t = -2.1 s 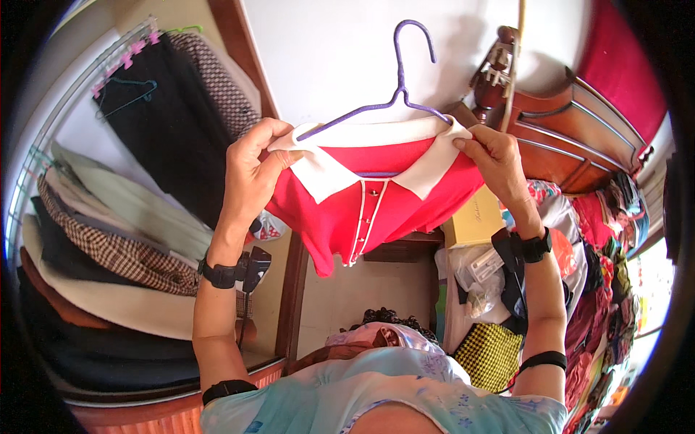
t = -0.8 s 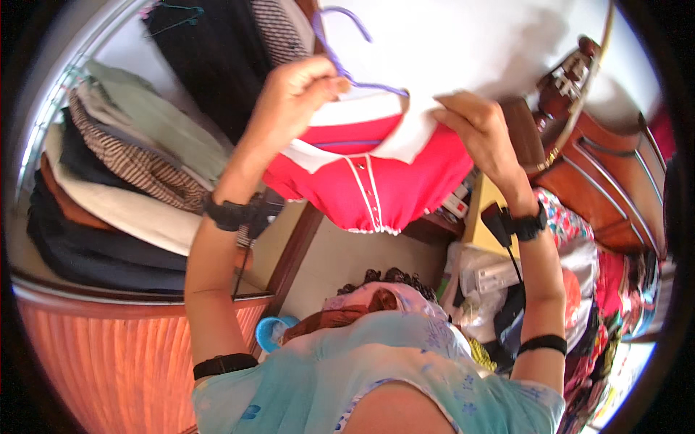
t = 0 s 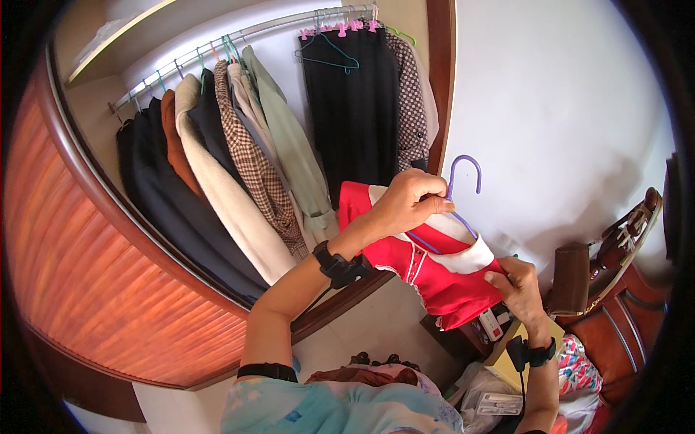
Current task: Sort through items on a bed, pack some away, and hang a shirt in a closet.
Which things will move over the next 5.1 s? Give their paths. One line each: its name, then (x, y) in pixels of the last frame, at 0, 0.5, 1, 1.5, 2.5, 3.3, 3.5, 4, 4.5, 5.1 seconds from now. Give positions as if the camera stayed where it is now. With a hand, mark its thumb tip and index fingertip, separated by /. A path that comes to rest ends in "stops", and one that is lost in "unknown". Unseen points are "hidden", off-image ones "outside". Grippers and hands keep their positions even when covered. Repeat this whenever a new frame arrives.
red white-collared shirt on purple hanger: (426, 260) (419, 281) (408, 265) (370, 247) (350, 151) (302, 102) (294, 91) (310, 115) (308, 135) (308, 135)
left hand: (454, 207)/(431, 202) (427, 204)/(420, 200) (399, 181)/(397, 182) (360, 166)/(360, 167) (305, 166)/(291, 144) (281, 258)/(279, 248) (277, 266)/(275, 259) (291, 259)/(293, 253) (283, 277)/(286, 268) (325, 335)/(334, 334)
right hand: (490, 274)/(496, 273) (447, 298)/(466, 300) (425, 277)/(438, 278) (380, 259)/(391, 261) (366, 105)/(367, 117) (282, 48)/(288, 53) (270, 46)/(276, 51) (281, 65)/(290, 71) (341, 171)/(349, 175) (430, 409)/(428, 416)

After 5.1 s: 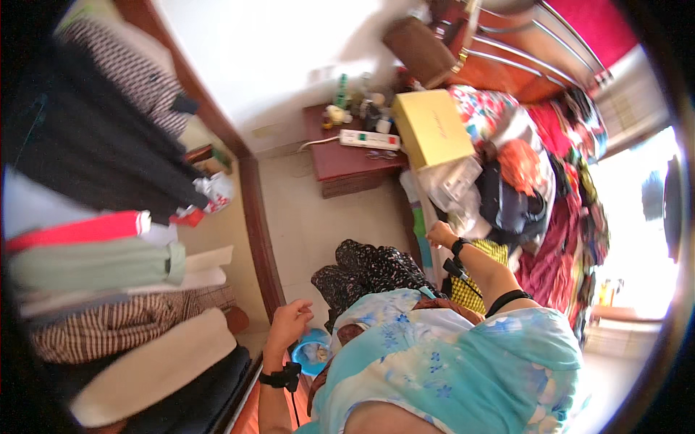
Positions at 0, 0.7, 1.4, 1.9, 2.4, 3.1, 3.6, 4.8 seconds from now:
light grey jacket on purple hanger: (521, 136) (521, 136) (521, 136) (521, 136) (521, 136) (522, 155) (521, 174) (500, 190)
navy handbag: (506, 204) (506, 204) (506, 204) (500, 204) (496, 207) (493, 206) (494, 207) (545, 208)
left hand: (308, 316)/(310, 305) (414, 265)/(416, 250) (487, 215)/(493, 208) (479, 208)/(483, 201) (474, 215)/(482, 205) (473, 215)/(481, 209) (481, 207)/(482, 205) (546, 188)/(546, 183)
right hand: (424, 237)/(430, 242) (472, 280)/(470, 284) (479, 325)/(474, 328) (512, 286)/(509, 289) (537, 226)/(543, 228) (539, 210)/(539, 211) (510, 238)/(514, 234) (483, 257)/(486, 257)

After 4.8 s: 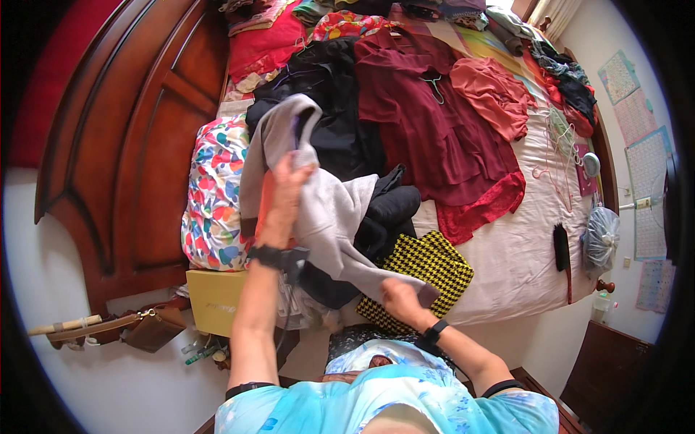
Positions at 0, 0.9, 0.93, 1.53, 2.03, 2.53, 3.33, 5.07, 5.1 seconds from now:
light grey jacket on purple hanger: (315, 201) (164, 285) (157, 290) (173, 367) (219, 377) (242, 358) (223, 345) (248, 427) (249, 430)
navy handbag: (331, 284) (331, 284) (331, 284) (349, 265) (498, 226) (508, 233) stops
orange plastic bag: (267, 206) (267, 206) (267, 206) (267, 206) (267, 206) (267, 206) (302, 218) (395, 215) (407, 210)
left hand: (311, 167)/(306, 155) (82, 327)/(90, 282) (85, 331)/(92, 286) (120, 426)/(103, 380) unknown
right hand: (386, 296)/(387, 293) (373, 209)/(375, 173) (369, 209)/(372, 173) (409, 204)/(414, 198) (549, 227)/(550, 223) (419, 186)/(431, 146) (372, 199)/(369, 199) (438, 191)/(437, 189) (453, 187)/(452, 185)

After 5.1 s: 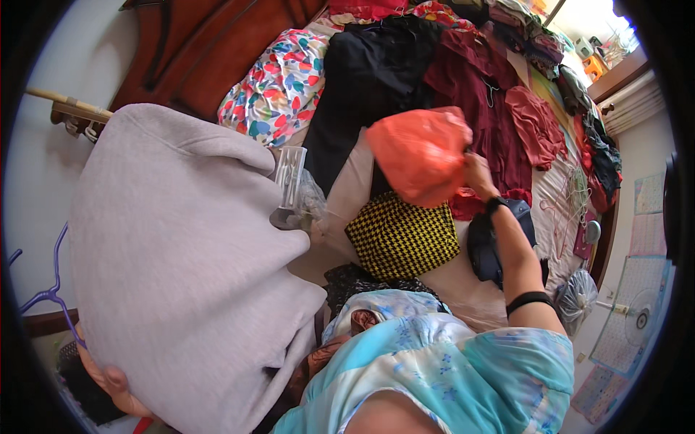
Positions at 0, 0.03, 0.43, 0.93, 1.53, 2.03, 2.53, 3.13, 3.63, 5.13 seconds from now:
light grey jacket on purple hanger: (190, 266) (189, 270) (210, 314) (179, 396) (155, 417) (179, 396) (222, 356) (233, 325) (250, 319) (343, 373)
orange plastic bag: (421, 155) (432, 158) (512, 209) stops
clear plastic bag: (307, 203) (307, 203) (307, 203) (307, 203) (307, 203) (307, 203) (307, 203) (303, 211) (330, 169) (344, 183)
left hand: (107, 351)/(95, 305) (107, 353)/(95, 308) (132, 392)/(108, 343) (143, 433)/(121, 395) (140, 432)/(132, 411) (147, 422)/(145, 410) (186, 382)/(190, 377) (215, 371)/(216, 369) (234, 364)/(233, 364) (307, 407)/(308, 407)
right hand: (461, 164)/(460, 163) (474, 168)/(474, 167) (520, 227)/(522, 231) (492, 167)/(494, 164) (195, 291)/(192, 283) (260, 289)/(262, 284) (387, 234)/(394, 234) (318, 207)/(332, 197) (361, 147)/(366, 136) (518, 308)/(525, 305)

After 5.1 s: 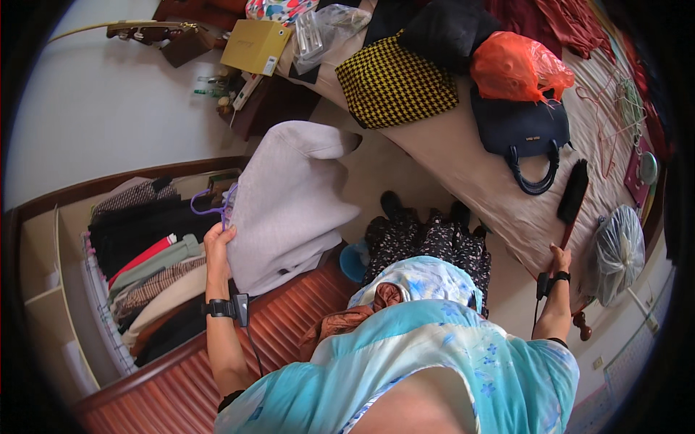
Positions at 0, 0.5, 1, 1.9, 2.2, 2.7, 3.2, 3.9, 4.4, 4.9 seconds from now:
light grey jacket on purple hanger: (288, 206) (325, 224) (295, 253) (268, 275) (266, 276) (246, 258) (257, 260) (251, 270) stops
red clothes brush with black bristles: (572, 201) (570, 211) (397, 163) (378, 166) (264, 191) (424, 199) (391, 220) (318, 174) (280, 174) (422, 200)
left hand: (235, 229)/(235, 230) (258, 245)/(258, 242) (260, 268)/(264, 254) (214, 287)/(225, 277) (205, 266)/(222, 250) (157, 277)/(199, 243) (163, 273)/(207, 238) (155, 286)/(204, 247) (160, 290)/(209, 252) (157, 292)/(201, 251)
right hand: (551, 244)/(561, 247) (552, 230)/(549, 233) (432, 225)/(434, 213) (409, 194)/(415, 191) (333, 241)/(332, 223) (466, 226)/(471, 228) (430, 245)/(436, 235) (370, 228)/(373, 224) (327, 214)/(331, 207) (443, 220)/(452, 218)

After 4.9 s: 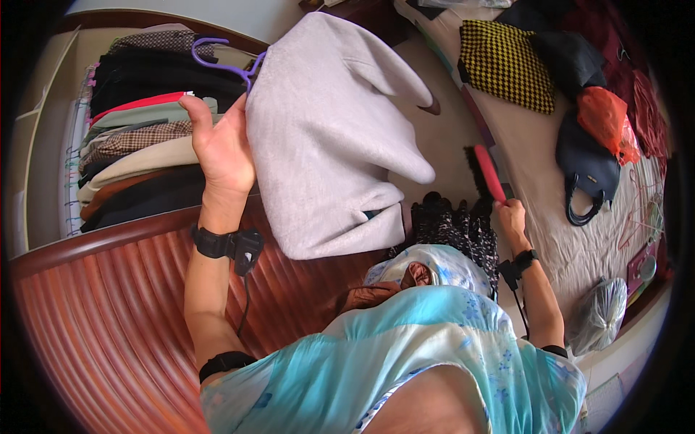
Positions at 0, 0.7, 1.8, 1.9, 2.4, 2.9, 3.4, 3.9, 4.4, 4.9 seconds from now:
light grey jacket on purple hanger: (331, 136) (377, 112) (381, 50) (381, 55) (372, 86) (354, 134) (334, 203) (313, 186) (214, 121) (199, 173)
red clothes brush with black bristles: (486, 174) (489, 35) (565, 84) (518, 41) (587, 201) (585, 269) hidden hidden hidden hidden
left hand: (180, 103)/(268, 86) (200, 90)/(299, 57) (188, 84)/(279, 23) (192, 85)/(282, 27) (206, 82)/(274, 49) (215, 74)/(283, 63) (156, 157)/(288, 155) (259, 218)/(147, 159) (142, 239)/(111, 235) (107, 204)/(94, 181)
right hand: (499, 202)/(503, 205) (535, 153)/(527, 143) (554, 151)/(548, 156) (533, 146)/(532, 150) (576, 244)/(575, 246) (568, 247)/(570, 250) (326, 122)/(292, 58) (237, 68)/(272, 69) outside outside

